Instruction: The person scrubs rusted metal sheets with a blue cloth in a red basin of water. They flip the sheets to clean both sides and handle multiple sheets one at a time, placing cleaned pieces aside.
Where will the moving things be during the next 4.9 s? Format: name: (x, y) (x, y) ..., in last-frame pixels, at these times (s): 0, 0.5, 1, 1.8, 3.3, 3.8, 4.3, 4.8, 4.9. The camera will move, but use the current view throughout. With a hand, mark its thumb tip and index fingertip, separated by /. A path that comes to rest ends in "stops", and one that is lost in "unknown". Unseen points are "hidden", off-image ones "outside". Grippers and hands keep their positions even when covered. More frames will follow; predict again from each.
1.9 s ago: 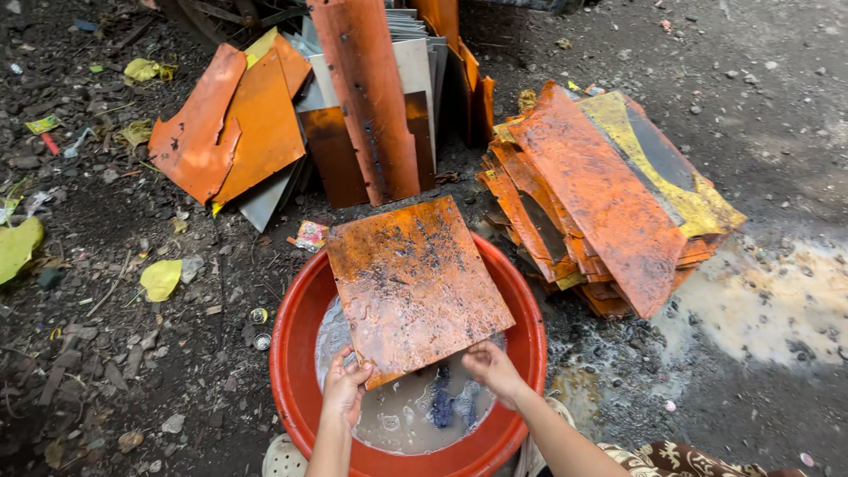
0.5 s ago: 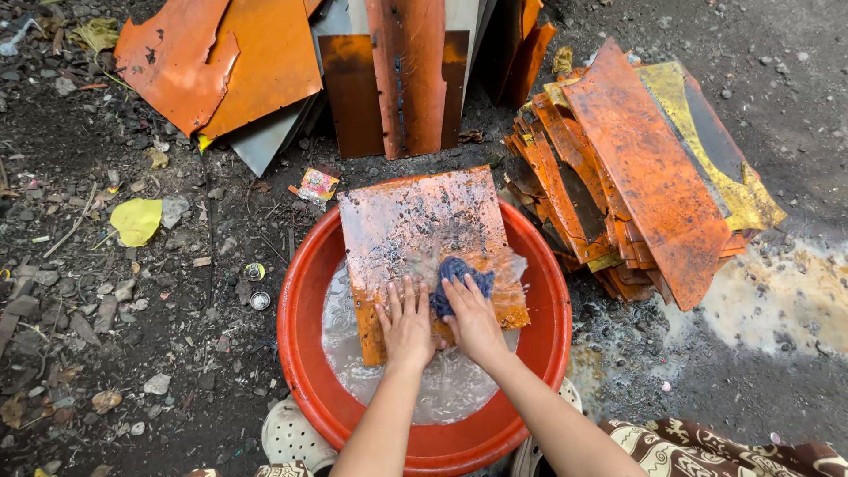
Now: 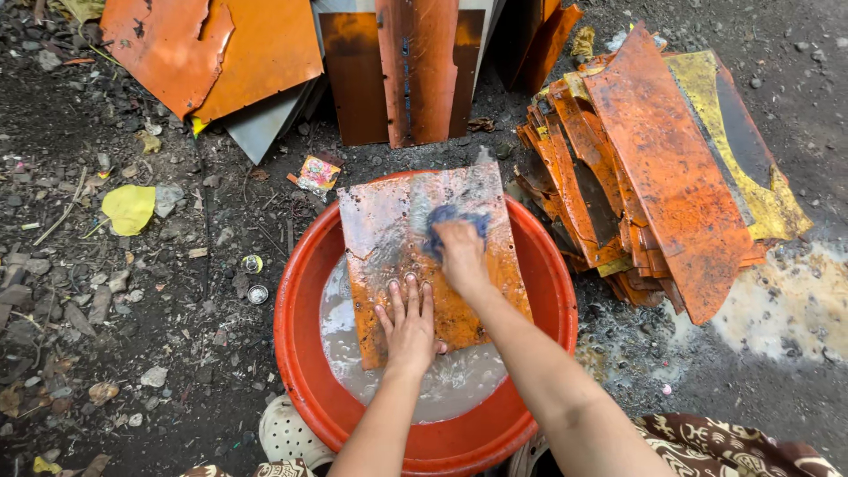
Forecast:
blue cloth: (456, 228) (464, 239) (476, 249) (465, 311) (466, 185) (481, 166) (446, 255) (466, 291) (494, 269)
left hand: (442, 353)/(424, 286) (440, 347)/(420, 282) (439, 346)/(413, 280) (439, 349)/(412, 278) (444, 348)/(418, 280) (445, 343)/(418, 275) (444, 341)/(415, 276) (443, 339)/(415, 269) (443, 337)/(416, 269)
right hand: (445, 248)/(436, 227) (447, 257)/(445, 237) (460, 269)/(460, 243) (466, 333)/(452, 306) (456, 201)/(453, 179) (473, 182)/(477, 161) (460, 281)/(437, 262) (472, 319)/(460, 291) (485, 290)/(483, 261)

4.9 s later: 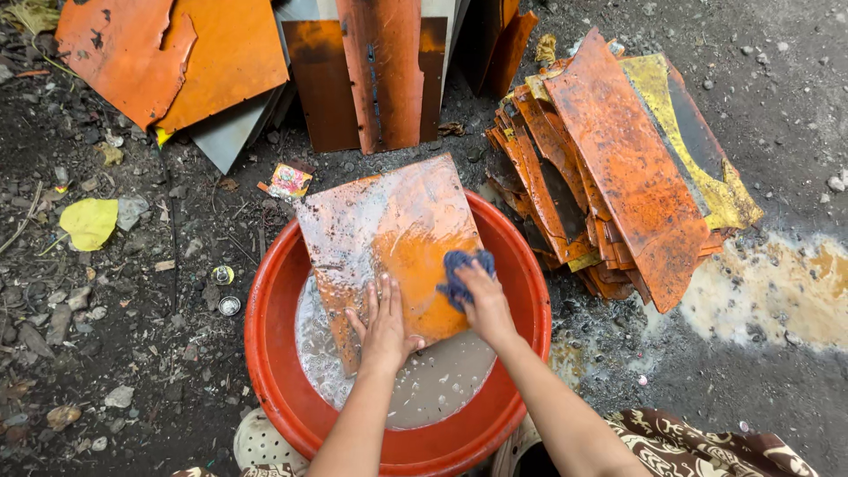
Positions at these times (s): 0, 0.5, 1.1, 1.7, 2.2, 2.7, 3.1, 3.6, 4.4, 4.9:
square orange metal sheet: (396, 258) (398, 254) (407, 266) (411, 272) (411, 272) (411, 272) (405, 260) (409, 260) (407, 249) (409, 243)
blue cloth: (466, 276) (486, 295) (476, 347) (423, 367) (427, 325) (410, 299) (398, 291) (368, 250) (410, 281) (392, 293)
left hand: (421, 347)/(391, 280) (422, 350)/(393, 284) (423, 353)/(410, 307) (394, 340)/(402, 333) (417, 347)/(417, 329) (381, 287)/(382, 275) (398, 304)/(381, 275) (388, 270)/(388, 239) (434, 299)/(427, 279) (423, 310)/(409, 292)
right hand: (461, 296)/(457, 268) (486, 325)/(479, 297) (465, 372)/(467, 341) (441, 366)/(425, 347) (460, 340)/(453, 313) (448, 300)/(449, 279) (481, 280)/(500, 244) (467, 294)/(490, 286) (458, 299)/(483, 306) (460, 300)/(483, 305)

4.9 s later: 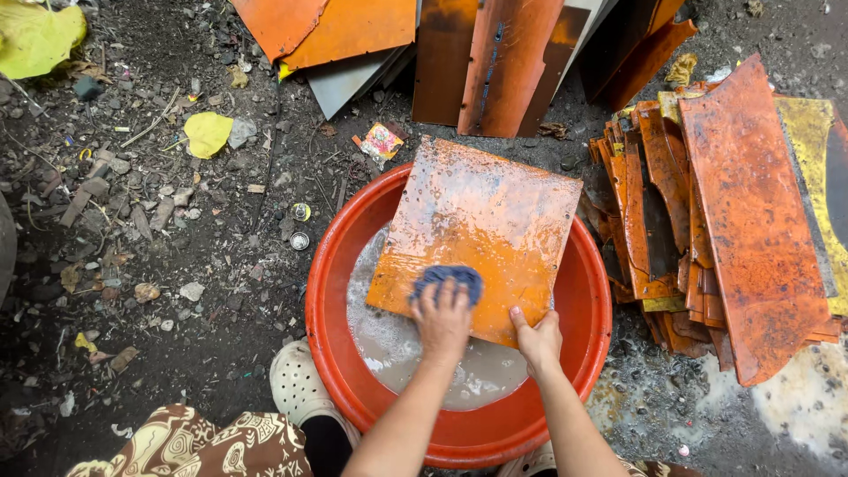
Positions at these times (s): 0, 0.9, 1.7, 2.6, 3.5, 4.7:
square orange metal sheet: (476, 240) (490, 268) (482, 273) (477, 276) (501, 278) (489, 272)
blue cloth: (447, 285) (479, 273) (464, 183) (504, 196) (495, 270) (449, 206)
left hand: (472, 311)/(463, 288) (485, 301)/(490, 283) (487, 206)/(480, 189) (523, 212)/(516, 199) (486, 328)/(457, 261) (482, 334)/(455, 271)
right hand: (513, 312)/(535, 325) (515, 338)/(536, 357) (514, 345)/(536, 363) (510, 346)/(536, 360) (530, 330)/(576, 304) (439, 215)/(438, 198)

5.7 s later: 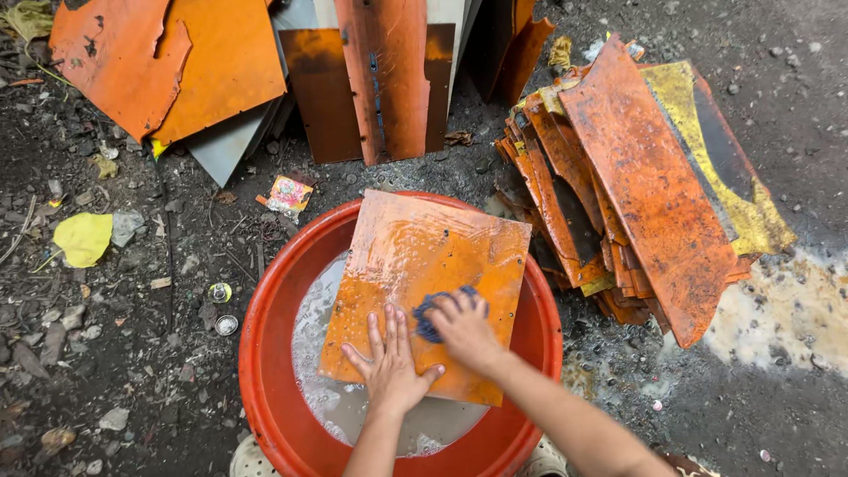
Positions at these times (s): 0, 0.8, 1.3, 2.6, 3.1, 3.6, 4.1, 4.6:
square orange metal sheet: (429, 295) (434, 291) (423, 289) (458, 304) (455, 211) (406, 289) (400, 281) (400, 266)
blue cloth: (447, 313) (425, 233) (486, 222) (562, 345) (495, 350) (483, 397) (452, 372) (457, 285)
left hand: (442, 369)/(395, 308) (447, 370)/(403, 309) (444, 365)/(398, 308) (436, 354)/(450, 338) (368, 265)/(352, 242) (342, 322)/(334, 310) (400, 358)/(322, 334) (400, 362)/(322, 327)
right hand: (445, 330)/(430, 312) (413, 244)/(409, 216) (484, 230)/(489, 206) (576, 336)/(553, 321) (496, 359)/(506, 329) (474, 427)/(462, 398) (468, 393)/(453, 356) (470, 302)/(468, 277)

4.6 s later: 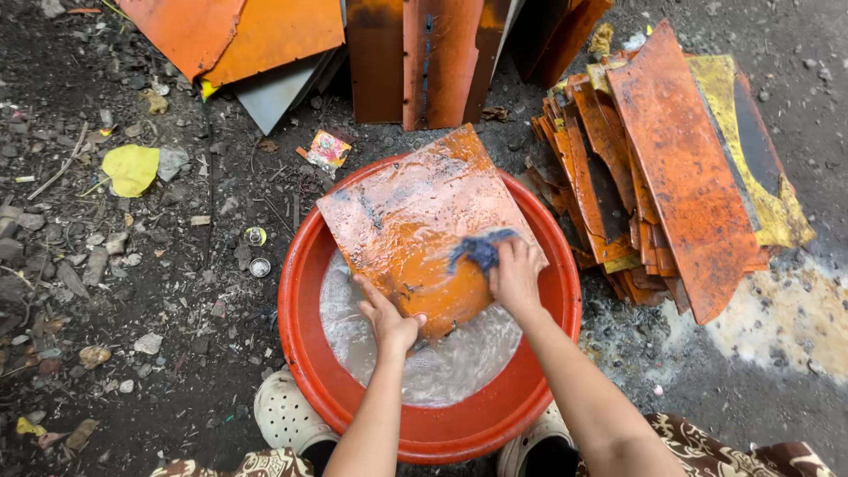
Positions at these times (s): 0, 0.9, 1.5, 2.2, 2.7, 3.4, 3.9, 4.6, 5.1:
square orange metal sheet: (429, 229) (430, 222) (433, 244) (431, 242) (430, 232) (428, 236) (428, 243) (448, 235) (450, 232)
blue cloth: (482, 252) (429, 246) (449, 258) (435, 168) (470, 231) (497, 232) (470, 295) (495, 333) (438, 377)
left hand: (422, 322)/(351, 282) (420, 315)/(347, 279) (423, 324)/(350, 287) (420, 316)/(345, 274) (417, 310)/(346, 274) (419, 314)/(346, 274) (417, 321)/(344, 282) (404, 316)/(351, 277) (401, 331)/(395, 315)
right hand: (494, 268)/(495, 244) (422, 260)/(435, 245) (440, 279)/(452, 252) (431, 175)/(428, 153) (480, 242)/(479, 220) (500, 245)/(503, 219) (477, 310)/(464, 285) (476, 358)/(482, 327) (444, 379)/(430, 354)

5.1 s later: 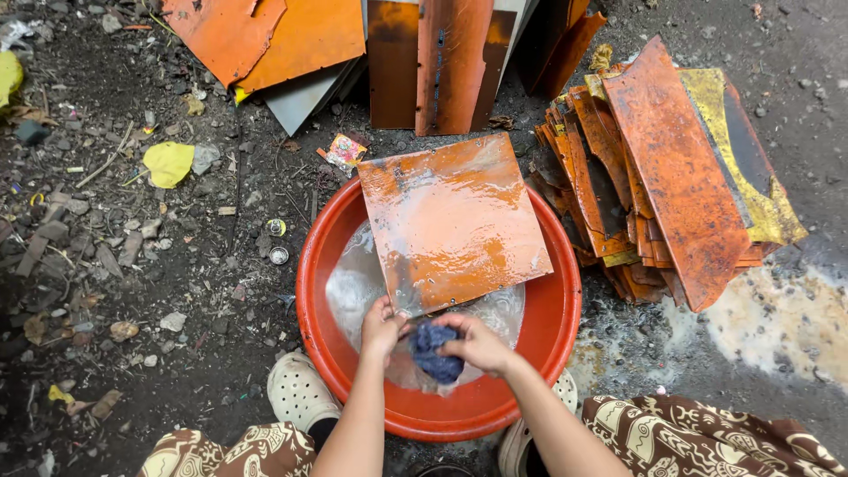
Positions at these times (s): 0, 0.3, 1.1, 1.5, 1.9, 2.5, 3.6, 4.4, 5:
blue cloth: (436, 350) (426, 266) (383, 190) (421, 204) (400, 164) (410, 149) (417, 171) (484, 208) (496, 152)
left hand: (405, 313)/(400, 298) (402, 309)/(395, 293) (406, 206)/(399, 186) (445, 228)/(441, 213) (427, 176)/(420, 164) (427, 162)/(422, 150) (480, 293)/(436, 235) stops
right hand: (441, 352)/(430, 329) (447, 281)/(439, 256) (432, 297)/(460, 242) (433, 297)/(459, 247) (433, 296)/(458, 243) (432, 293)/(458, 243) (410, 171)/(412, 158) (475, 222)/(481, 195) (485, 159)/(502, 151)

